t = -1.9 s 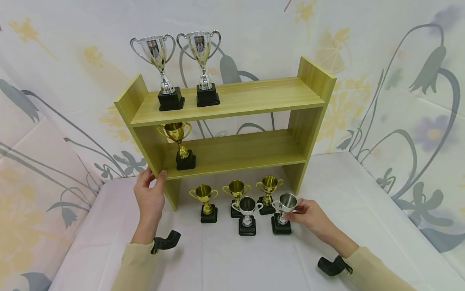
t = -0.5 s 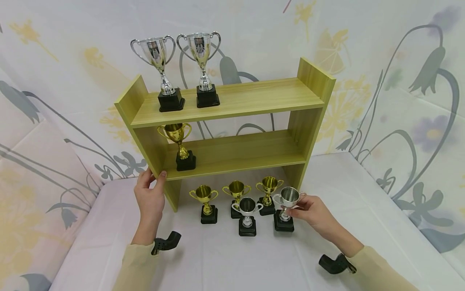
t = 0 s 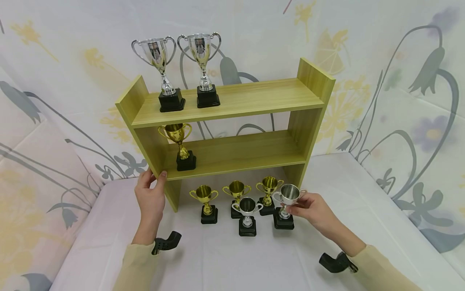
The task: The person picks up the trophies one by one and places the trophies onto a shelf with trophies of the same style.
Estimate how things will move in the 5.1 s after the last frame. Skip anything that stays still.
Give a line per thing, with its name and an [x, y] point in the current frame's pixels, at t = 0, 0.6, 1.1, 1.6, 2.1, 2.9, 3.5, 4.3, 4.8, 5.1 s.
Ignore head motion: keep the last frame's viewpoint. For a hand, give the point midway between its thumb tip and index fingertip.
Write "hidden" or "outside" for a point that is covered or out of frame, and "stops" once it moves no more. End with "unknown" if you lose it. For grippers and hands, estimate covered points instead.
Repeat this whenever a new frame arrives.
silver trophy with black base: [286, 207] [286, 200] [288, 195] [289, 190] [290, 186] [290, 178] [293, 169] [293, 157] [289, 150] [287, 147]
right hand: [287, 206] [286, 200] [288, 195] [289, 189] [290, 186] [290, 178] [294, 169] [294, 160] [289, 152] [289, 151]

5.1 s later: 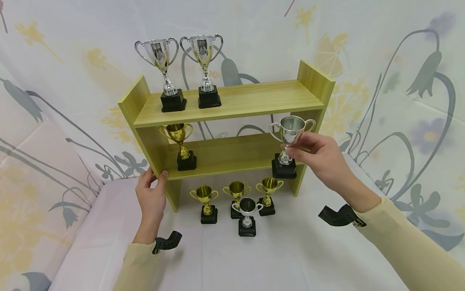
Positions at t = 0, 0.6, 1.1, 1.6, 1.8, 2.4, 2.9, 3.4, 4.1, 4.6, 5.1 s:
silver trophy with black base: [287, 148] [286, 143] [284, 139] [285, 134] [285, 131] [284, 120] [283, 107] [280, 101] [276, 88] [277, 75] [275, 74]
right hand: [289, 151] [288, 147] [286, 142] [287, 137] [287, 134] [285, 121] [284, 108] [281, 103] [276, 90] [279, 78] [275, 75]

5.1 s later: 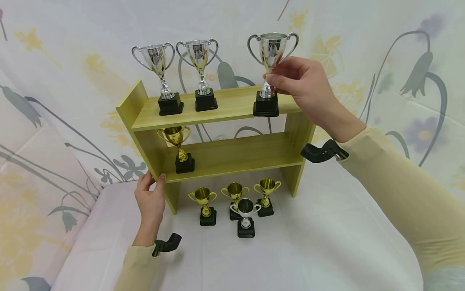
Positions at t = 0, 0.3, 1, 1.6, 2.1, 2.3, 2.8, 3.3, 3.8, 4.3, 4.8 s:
silver trophy with black base: [269, 76] [264, 76] [254, 73] [248, 71] [244, 70] [242, 70] stops
right hand: [269, 78] [264, 77] [254, 72] [248, 68] [244, 67] stops

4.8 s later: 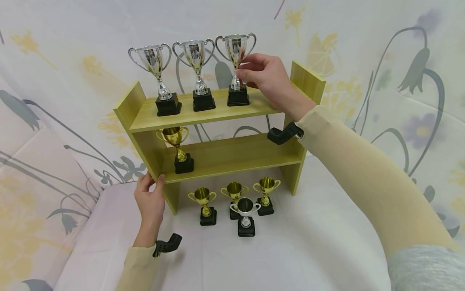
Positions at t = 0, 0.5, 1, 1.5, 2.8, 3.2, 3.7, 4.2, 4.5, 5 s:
right hand: [239, 69] [245, 68] [255, 67] [260, 71] [265, 112] [263, 135] [265, 160] [266, 176] [266, 181] [263, 191]

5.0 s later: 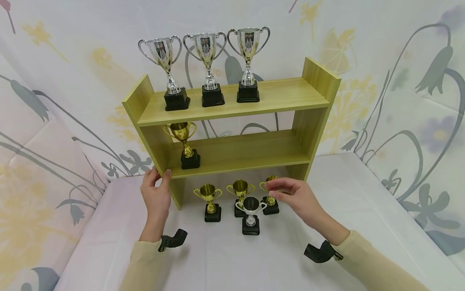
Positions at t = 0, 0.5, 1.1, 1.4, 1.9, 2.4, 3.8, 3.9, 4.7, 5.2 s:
right hand: [270, 191] [266, 198] [264, 205] [262, 207] [260, 210] [256, 214] [252, 218] stops

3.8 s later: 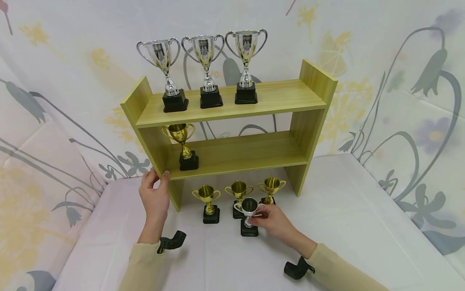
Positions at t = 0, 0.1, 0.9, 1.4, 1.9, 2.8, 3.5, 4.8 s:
silver trophy with black base: [249, 217] [249, 218] [249, 217] [250, 218] [250, 218] [254, 216] [254, 215] [260, 204]
right hand: [251, 219] [251, 219] [251, 219] [251, 218] [251, 219] [255, 217] [255, 215] [261, 205]

